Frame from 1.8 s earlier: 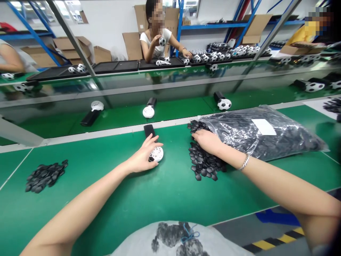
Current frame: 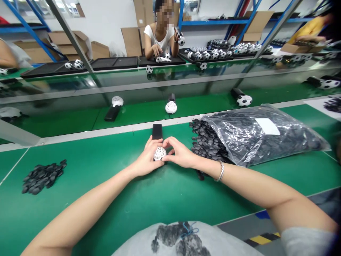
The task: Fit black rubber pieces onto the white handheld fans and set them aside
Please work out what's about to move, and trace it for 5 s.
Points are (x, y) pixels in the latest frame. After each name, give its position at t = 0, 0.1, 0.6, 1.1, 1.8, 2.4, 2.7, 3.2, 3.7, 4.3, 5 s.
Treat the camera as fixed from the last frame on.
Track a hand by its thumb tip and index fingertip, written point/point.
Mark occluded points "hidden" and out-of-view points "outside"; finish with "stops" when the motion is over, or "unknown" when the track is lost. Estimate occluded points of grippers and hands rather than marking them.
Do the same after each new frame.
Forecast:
white soccer-ball handheld fan: (159, 146) (159, 144) (164, 146) (163, 150) (159, 148) (163, 136) (169, 91) (202, 100) stops
white soccer-ball handheld fan: (115, 107) (115, 107) (115, 107) (115, 107) (115, 107) (115, 107) (115, 107) (153, 100) (157, 114) (164, 137) (168, 150)
left hand: (164, 161)/(167, 147) (163, 160)/(167, 147) (162, 164)/(165, 146) (158, 164)/(163, 145) (164, 160)/(164, 146) (168, 144)/(166, 133) (162, 103)/(160, 100) (152, 111)/(148, 111) unknown
right hand: (162, 159)/(162, 149) (164, 156)/(165, 148) (196, 143)/(194, 144) (168, 156)/(167, 156) (164, 158)/(164, 151) (168, 148)/(167, 138) (195, 147)/(191, 140) (204, 146)/(199, 148) (209, 149)/(208, 153) (196, 145)/(191, 145) (175, 155)/(174, 155)

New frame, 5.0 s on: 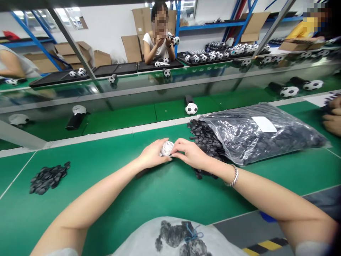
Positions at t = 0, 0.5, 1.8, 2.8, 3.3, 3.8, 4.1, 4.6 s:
small black rubber piece: hidden hidden (184, 146) (173, 154) hidden hidden hidden hidden
left hand: (172, 160)/(170, 139) (172, 160)/(171, 141) (164, 161)/(172, 143) (173, 159)/(172, 146) (167, 167)/(175, 149) (165, 167)/(176, 152) (166, 166)/(176, 153) (174, 168)/(177, 153)
right hand: (173, 155)/(172, 155) (172, 155)/(174, 153) (185, 146)/(183, 145) (172, 155)/(175, 153) (193, 145)/(189, 146) (179, 160)/(175, 159) (176, 162)/(174, 160) (175, 160)/(174, 161)

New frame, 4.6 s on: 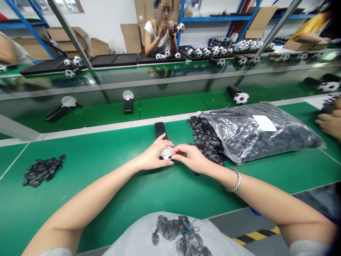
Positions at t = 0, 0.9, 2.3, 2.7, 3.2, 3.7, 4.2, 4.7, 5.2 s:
white soccer-ball handheld fan: (164, 145) (171, 143) (162, 145) (159, 143) (136, 99) (141, 98) stops
white soccer-ball handheld fan: (63, 107) (63, 107) (63, 107) (63, 107) (63, 107) (111, 96) (140, 127) (158, 142) (159, 143)
small black rubber piece: hidden hidden hidden hidden hidden hidden hidden (173, 145) (173, 154)
left hand: (172, 164)/(176, 149) (167, 160)/(174, 149) (161, 158)/(166, 144) (164, 153)/(163, 142) (144, 116)/(139, 108) (115, 107)/(105, 101) (132, 143)/(132, 132) (162, 153)/(161, 133) (162, 152)/(161, 133)
right hand: (174, 156)/(173, 157) (187, 144)/(186, 145) (166, 151)/(165, 151) (163, 153)/(164, 146) (188, 140)/(187, 133) (196, 140)/(195, 142) (200, 140)/(197, 141) (178, 146)/(174, 146) (182, 144)/(179, 145)

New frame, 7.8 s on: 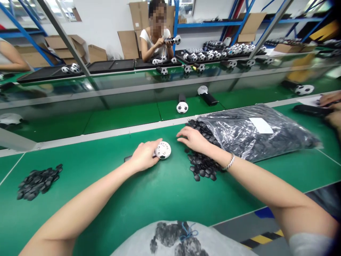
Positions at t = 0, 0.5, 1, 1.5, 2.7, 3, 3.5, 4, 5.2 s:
left hand: (158, 157)/(163, 140) (151, 152)/(166, 143) (157, 157)/(164, 142) (170, 158)/(165, 144) (161, 166)/(170, 146) (168, 164)/(170, 147) (167, 162)/(171, 147) (167, 163)/(169, 147) (157, 161)/(164, 146)
right hand: (177, 141)/(176, 138) (188, 142)/(184, 142) (174, 154)/(173, 155) (170, 155)/(172, 153) (174, 160)/(173, 159) (168, 159)/(166, 160) (168, 159)/(170, 158) (178, 147)/(179, 147) (169, 156)/(165, 155)

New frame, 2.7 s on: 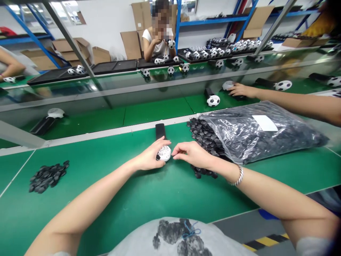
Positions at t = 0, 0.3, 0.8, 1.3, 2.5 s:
left hand: (163, 163)/(171, 144) (169, 161)/(171, 145) (168, 159)/(172, 145) (168, 160)/(170, 145) (158, 158)/(165, 143)
right hand: (175, 157)/(173, 157) (169, 156)/(167, 157) (169, 156)/(171, 155) (179, 145)/(181, 145) (170, 153)/(166, 152)

